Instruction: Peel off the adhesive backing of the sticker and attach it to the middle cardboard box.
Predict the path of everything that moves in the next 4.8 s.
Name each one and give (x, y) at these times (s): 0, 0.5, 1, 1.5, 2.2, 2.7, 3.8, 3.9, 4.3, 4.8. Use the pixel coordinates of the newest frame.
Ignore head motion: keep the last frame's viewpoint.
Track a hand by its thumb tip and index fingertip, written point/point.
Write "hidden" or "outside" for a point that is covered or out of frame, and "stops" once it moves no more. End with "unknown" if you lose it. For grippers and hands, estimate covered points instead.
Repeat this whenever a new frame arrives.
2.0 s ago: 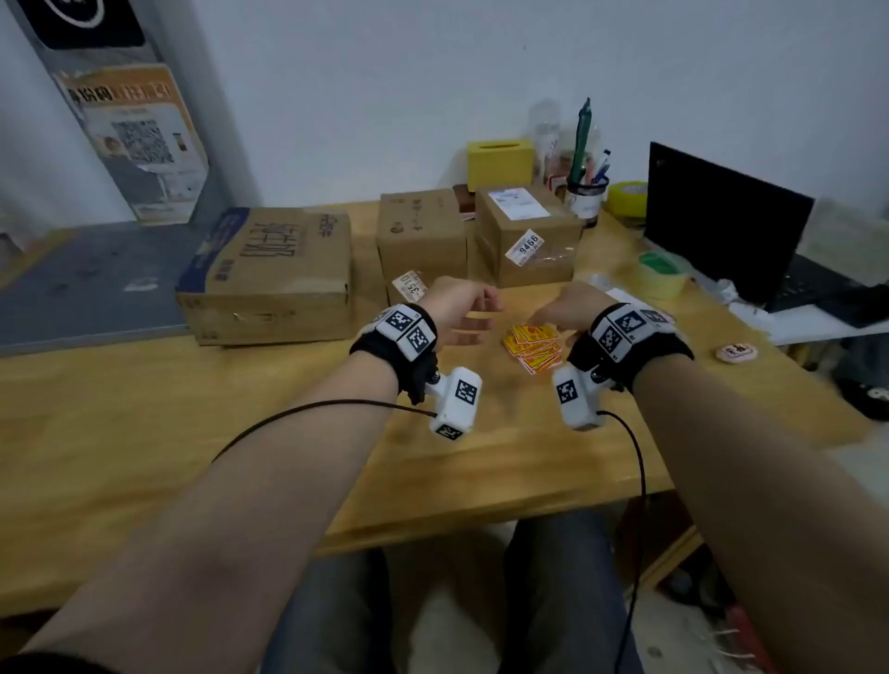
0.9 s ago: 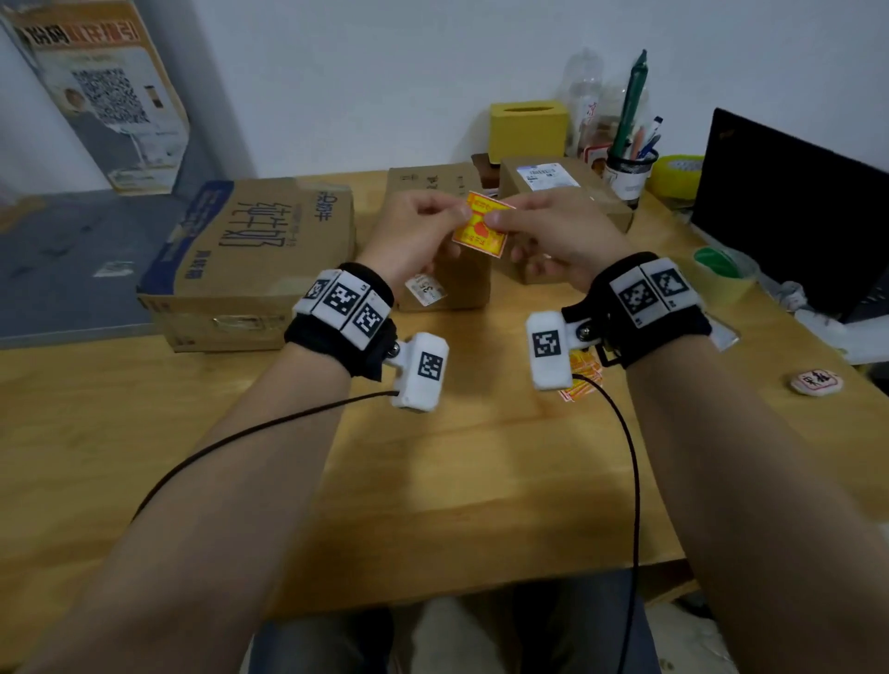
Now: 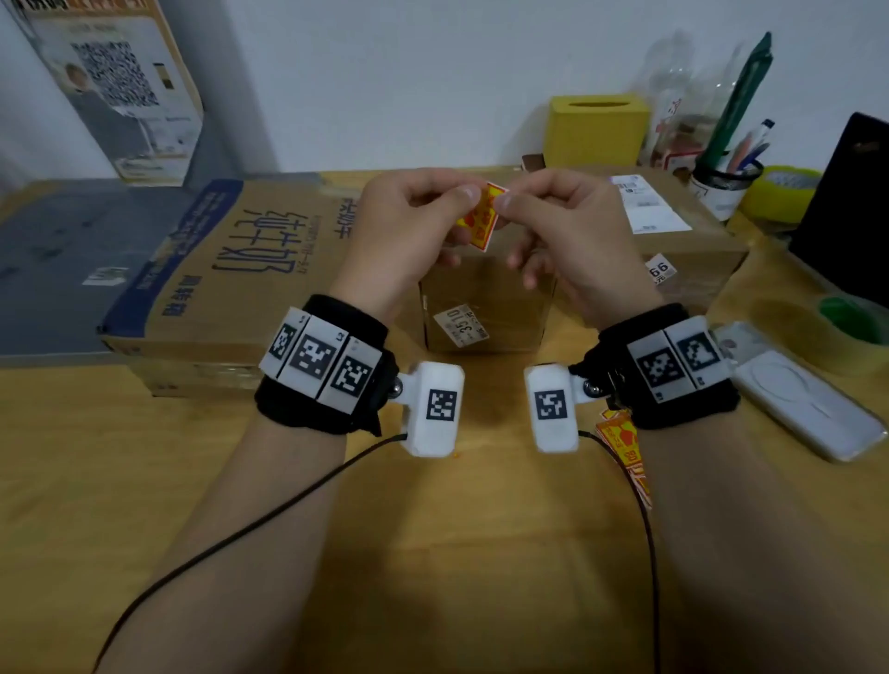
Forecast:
yellow and red fragile sticker: (482, 215) (480, 194) (483, 193) (483, 220) (481, 189) (460, 179) (469, 222) (462, 215) (520, 196) (502, 228)
small cardboard box with printed characters: (486, 278) (486, 278) (486, 278) (486, 278) (486, 278) (486, 278) (486, 278) (486, 278) (486, 278) (462, 282)
white sticker backing paper: hidden hidden hidden hidden (508, 188) (525, 180) (561, 318) stops
left hand: (467, 190)/(485, 186) (467, 192)/(482, 193) (469, 189)/(487, 187) (479, 185)/(489, 191) (453, 177)/(465, 190) (418, 177)/(430, 182) (440, 177)/(446, 173) (438, 171)/(443, 167) (437, 185)/(442, 162) (475, 191)/(471, 198)
right hand: (495, 202)/(503, 205) (478, 200)/(485, 204) (490, 191)/(482, 200) (494, 195)/(488, 203) (528, 184)/(527, 197) (567, 175)/(561, 181) (478, 205)/(492, 230) (473, 220)/(487, 229) (530, 184)/(535, 207) (507, 211)/(507, 234)

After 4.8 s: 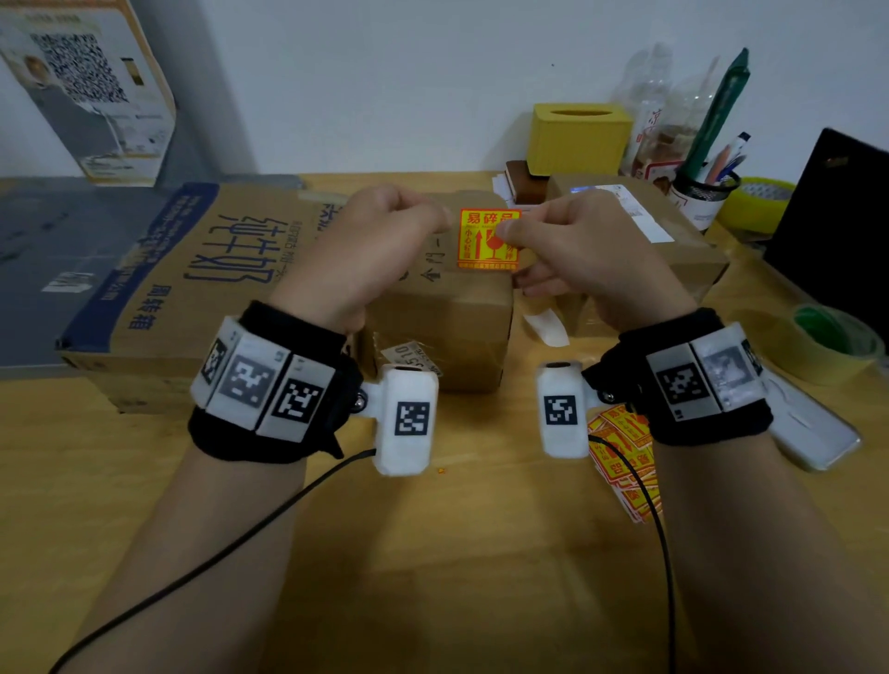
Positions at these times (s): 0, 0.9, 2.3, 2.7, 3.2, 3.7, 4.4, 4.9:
yellow and red fragile sticker: (489, 239) (482, 260) (482, 265) stops
left hand: (462, 204)/(457, 210) (473, 248)/(464, 242) (472, 267)/(447, 231) (471, 271)/(451, 235) (469, 267)/(457, 238) (443, 270)/(448, 236) (448, 257)/(455, 230) (442, 258)/(458, 235)
right hand: (493, 223)/(494, 246) (486, 238)/(500, 262) (483, 249)/(502, 266) (484, 254)/(508, 251) (500, 240)/(463, 282) (485, 234)/(441, 249) (498, 229)/(453, 248) (514, 243)/(512, 290)

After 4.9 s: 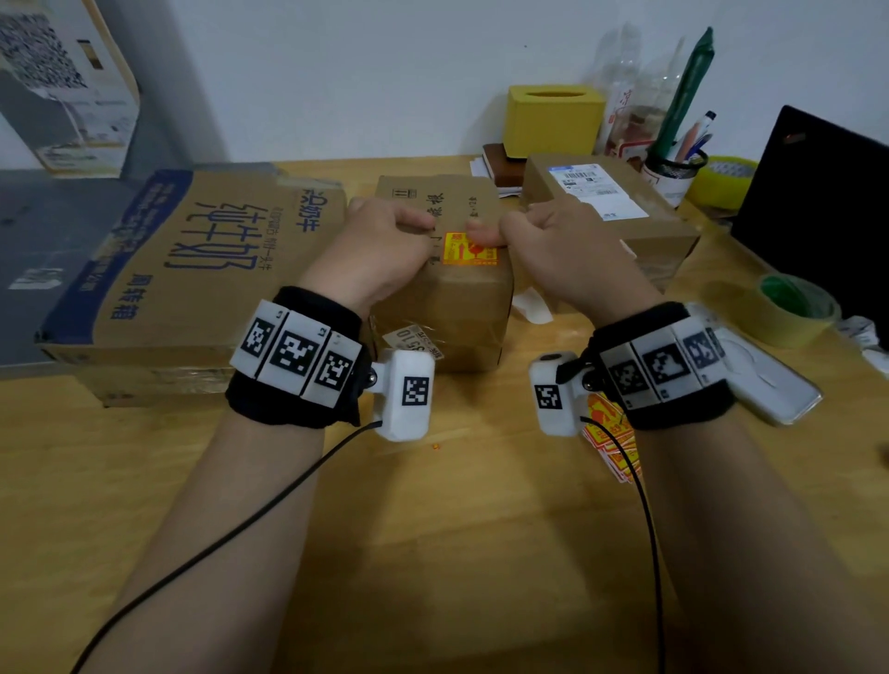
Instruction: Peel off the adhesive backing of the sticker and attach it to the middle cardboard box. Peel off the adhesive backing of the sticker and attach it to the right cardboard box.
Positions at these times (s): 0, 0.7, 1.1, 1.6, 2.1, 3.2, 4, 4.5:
yellow and red fragile sticker: (469, 249) (469, 249) (464, 246) (438, 201) (427, 151) (419, 156) stops
small cardboard box with printed characters: (442, 275) (442, 275) (446, 281) (424, 242) (415, 188) (405, 167) stops
cardboard box with white shipping label: (615, 220) (615, 220) (615, 220) (615, 220) (615, 220) (601, 215) (536, 229) (471, 341)
left hand: (428, 238)/(442, 215) (425, 243)/(440, 215) (433, 244)/(441, 219) (387, 206)/(408, 181) (348, 103)/(368, 127) (603, 136)/(603, 166) (472, 186)/(495, 194) (410, 328)/(412, 330)
right hand: (498, 219)/(497, 266) (508, 225)/(499, 279) (474, 279)/(467, 250) (431, 250)/(430, 219) (415, 189)/(417, 163) (648, 186)/(661, 167) (580, 215)/(610, 190) (497, 312)/(513, 292)

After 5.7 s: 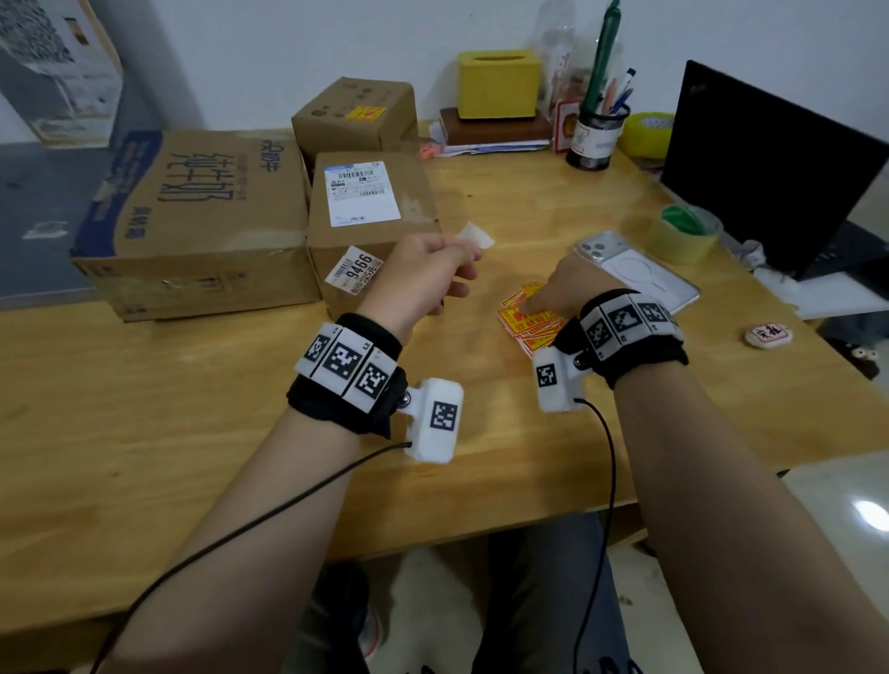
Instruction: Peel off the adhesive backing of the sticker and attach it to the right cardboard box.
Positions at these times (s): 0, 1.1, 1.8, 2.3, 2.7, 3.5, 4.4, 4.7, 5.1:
yellow and red fragile sticker: (529, 302) (405, 155) (392, 137) (391, 161) (387, 173) (379, 149) stops
left hand: (464, 251)/(482, 254) (377, 126)/(390, 147) (354, 136)/(367, 142) (358, 133)/(369, 143) (368, 150)/(382, 160) (373, 145)/(385, 156) (370, 148)/(380, 169) (368, 152)/(384, 176) (372, 150)/(385, 168)
right hand: (520, 309)/(555, 301) (390, 172)/(409, 143) (367, 153)/(388, 98) (380, 139)/(379, 140) (385, 147)/(379, 153) (388, 150)/(380, 147) (388, 151)/(381, 145) (382, 140)/(383, 152) (392, 141)/(390, 156)

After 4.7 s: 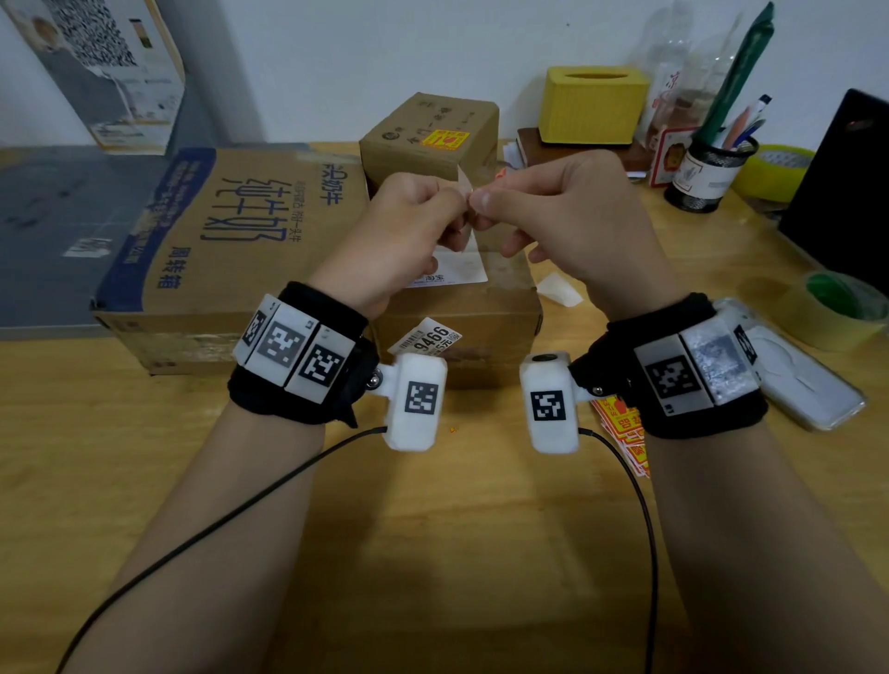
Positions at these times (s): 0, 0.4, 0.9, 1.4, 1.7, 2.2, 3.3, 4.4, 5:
yellow and red fragile sticker: (468, 192) (472, 192) (485, 181) (527, 158) (539, 150) (589, 131) (494, 211) (481, 244) (477, 266)
white sticker backing paper: hidden hidden (469, 201) (458, 177) (441, 213) (549, 208) (558, 286) stops
left hand: (458, 201)/(471, 228) (463, 200)/(476, 221) (441, 195)/(440, 220) (416, 186)/(412, 211) (420, 188)/(430, 207) (536, 181)/(542, 194) (486, 215)/(486, 186) (453, 225)/(448, 218) (469, 253)/(452, 241)
right hand: (481, 190)/(478, 204) (492, 191)/(487, 209) (521, 175)/(510, 198) (564, 159)/(550, 167) (581, 157)/(570, 162) (635, 136)/(621, 148) (496, 170)/(504, 204) (496, 228)/(502, 250) (484, 253)/(507, 280)

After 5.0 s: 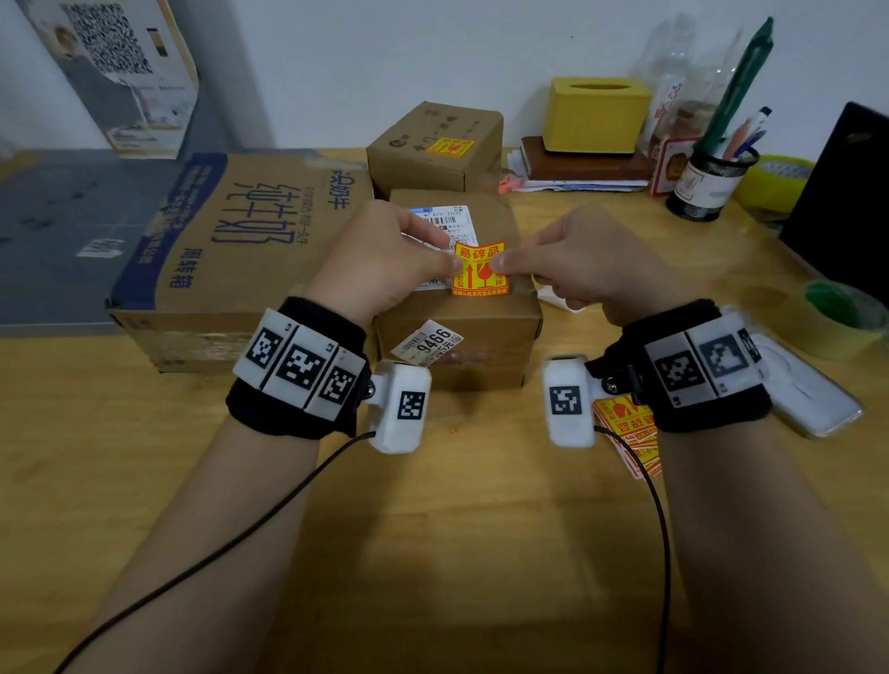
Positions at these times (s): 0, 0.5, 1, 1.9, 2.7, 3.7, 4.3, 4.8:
left hand: (471, 258)/(455, 245) (466, 261)/(453, 249) (466, 269)/(451, 257) (475, 280)/(450, 259) (450, 267)/(441, 250) (437, 262)/(446, 249) stops
right hand: (486, 257)/(509, 284) (486, 261)/(502, 271) (483, 267)/(500, 275) (471, 283)/(502, 285) (466, 227)/(459, 278) (467, 249)/(456, 286) (510, 236)/(496, 281) (511, 243)/(520, 311)

